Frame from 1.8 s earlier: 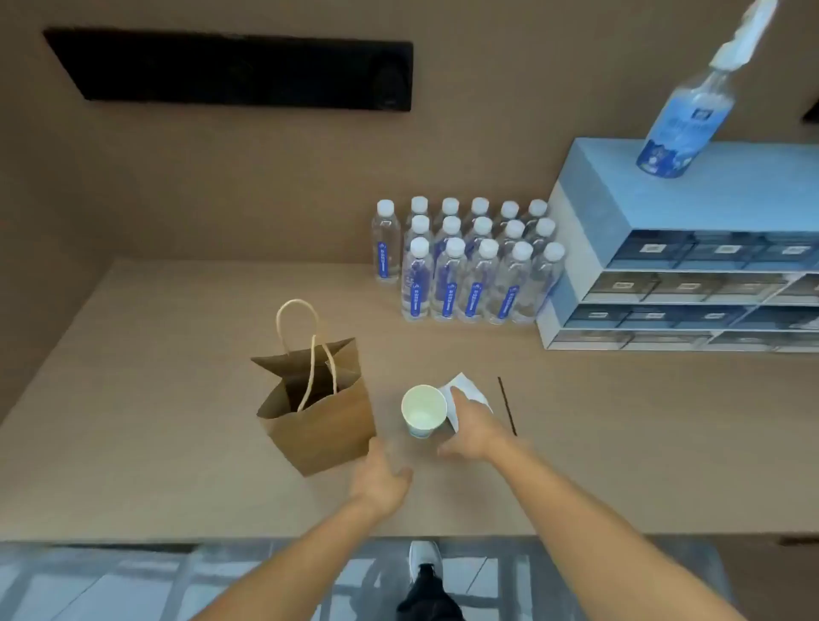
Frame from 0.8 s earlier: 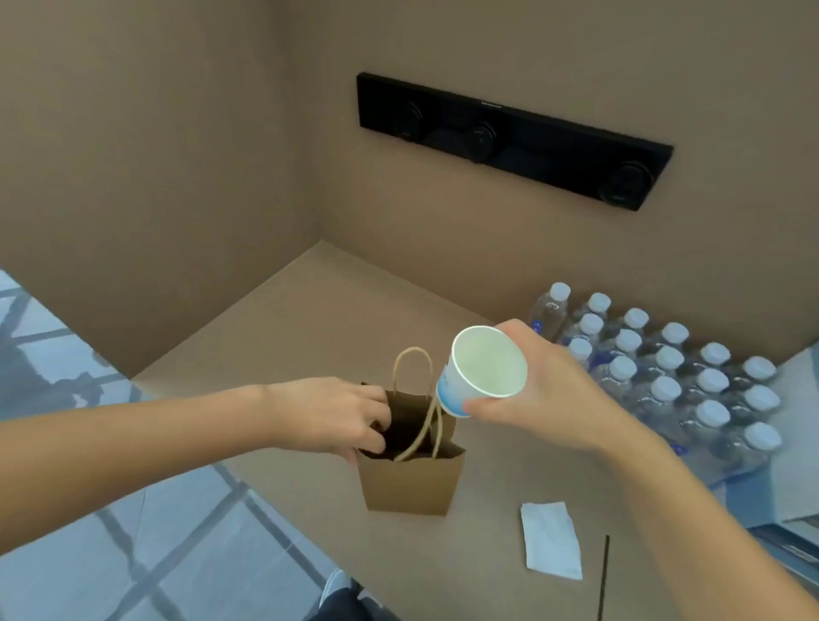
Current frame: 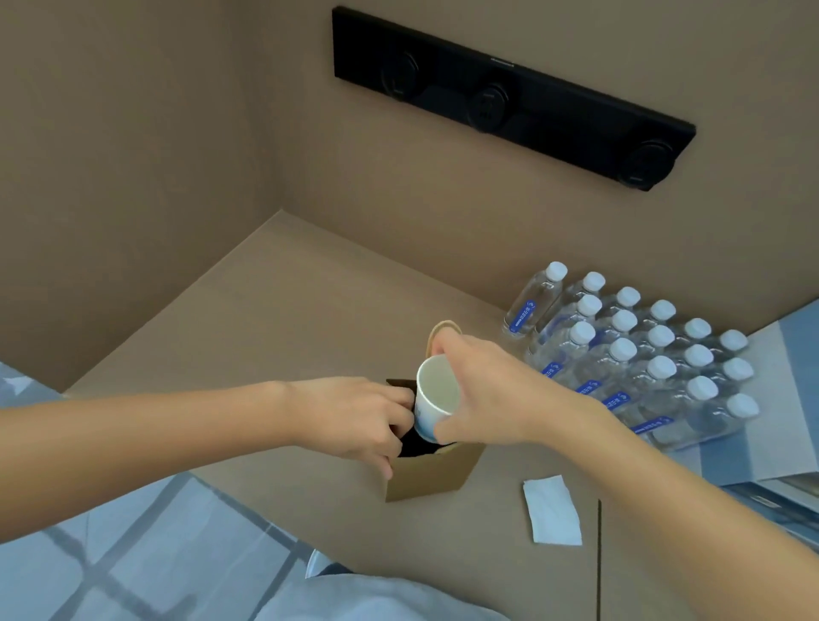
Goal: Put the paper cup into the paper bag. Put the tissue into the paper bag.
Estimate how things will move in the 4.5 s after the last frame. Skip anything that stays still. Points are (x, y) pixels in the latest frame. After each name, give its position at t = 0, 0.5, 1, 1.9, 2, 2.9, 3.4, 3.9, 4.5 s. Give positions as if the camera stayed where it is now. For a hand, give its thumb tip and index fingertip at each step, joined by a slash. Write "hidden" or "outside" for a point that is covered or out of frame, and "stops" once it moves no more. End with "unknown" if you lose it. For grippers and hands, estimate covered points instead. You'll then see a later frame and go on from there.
white and blue paper cup: (438, 397) hidden hidden (412, 447) stops
brown paper bag with handles: (433, 458) (437, 445) (430, 451) (419, 450) (420, 451) (420, 451) (425, 446) (421, 447) (417, 445)
white tissue: (552, 511) (552, 511) (552, 511) (538, 487) (552, 420) (428, 414) (429, 425) (430, 435) (430, 435)
thin dark straw: (599, 563) (599, 563) (599, 563) (599, 563) (599, 563) (599, 563) (599, 563) (599, 563) (580, 564)
left hand: (400, 469)/(382, 445) (394, 466)/(378, 446) (383, 459)/(366, 446) (392, 464)/(378, 446) (393, 465)/(382, 453) (389, 452)/(445, 469) (385, 453)/(427, 467) (389, 455)/(433, 467) (391, 453)/(435, 463)
right hand: (441, 428)/(444, 371) (408, 439)/(408, 433) (394, 436)/(404, 447) (552, 494)/(552, 487) (561, 435)/(569, 427) (447, 415)/(443, 418) (403, 454)/(402, 441) (613, 502)/(639, 524) (568, 550)/(576, 554)

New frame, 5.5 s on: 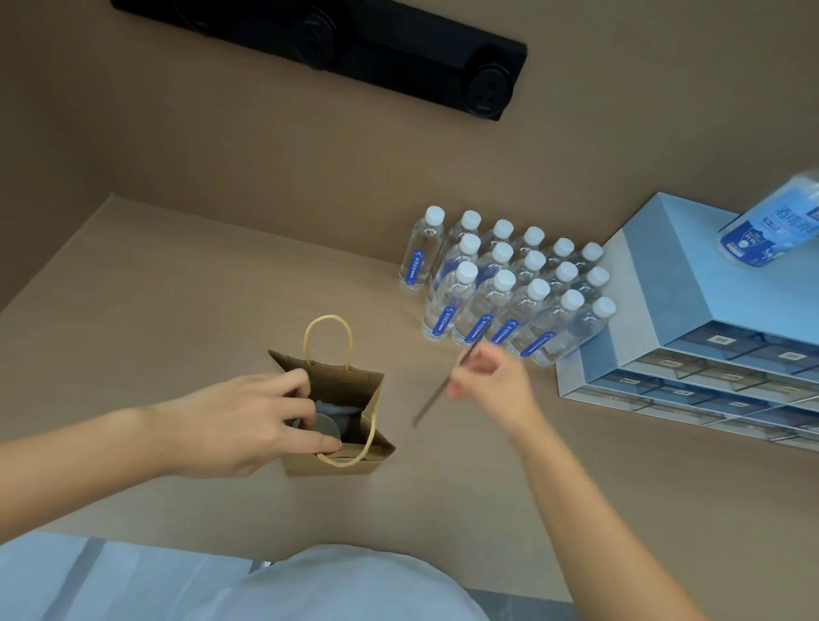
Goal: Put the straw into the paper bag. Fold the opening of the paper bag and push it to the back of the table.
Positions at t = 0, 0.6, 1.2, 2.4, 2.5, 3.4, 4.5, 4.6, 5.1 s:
brown paper bag with handles: (333, 421) (333, 420) (322, 432) (321, 435) (322, 436) (318, 411) (327, 283) (331, 252) (309, 234)
thin dark straw: (449, 380) (323, 382) hidden hidden hidden hidden hidden hidden hidden
left hand: (290, 449)/(340, 448) (295, 444)/(343, 441) (305, 448)/(312, 407) (307, 416)/(310, 417) (315, 415)/(317, 415) (294, 423)/(301, 385) (314, 264)/(308, 264) (311, 222)/(310, 223) (292, 202)/(290, 209)
right hand: (456, 377)/(460, 376) (353, 366)/(349, 366) (360, 453)/(344, 423) (336, 412)/(335, 414) (326, 417)/(327, 417) (345, 418)/(346, 397) (355, 273)/(376, 287) (357, 227)/(375, 245) (354, 219)/(349, 220)

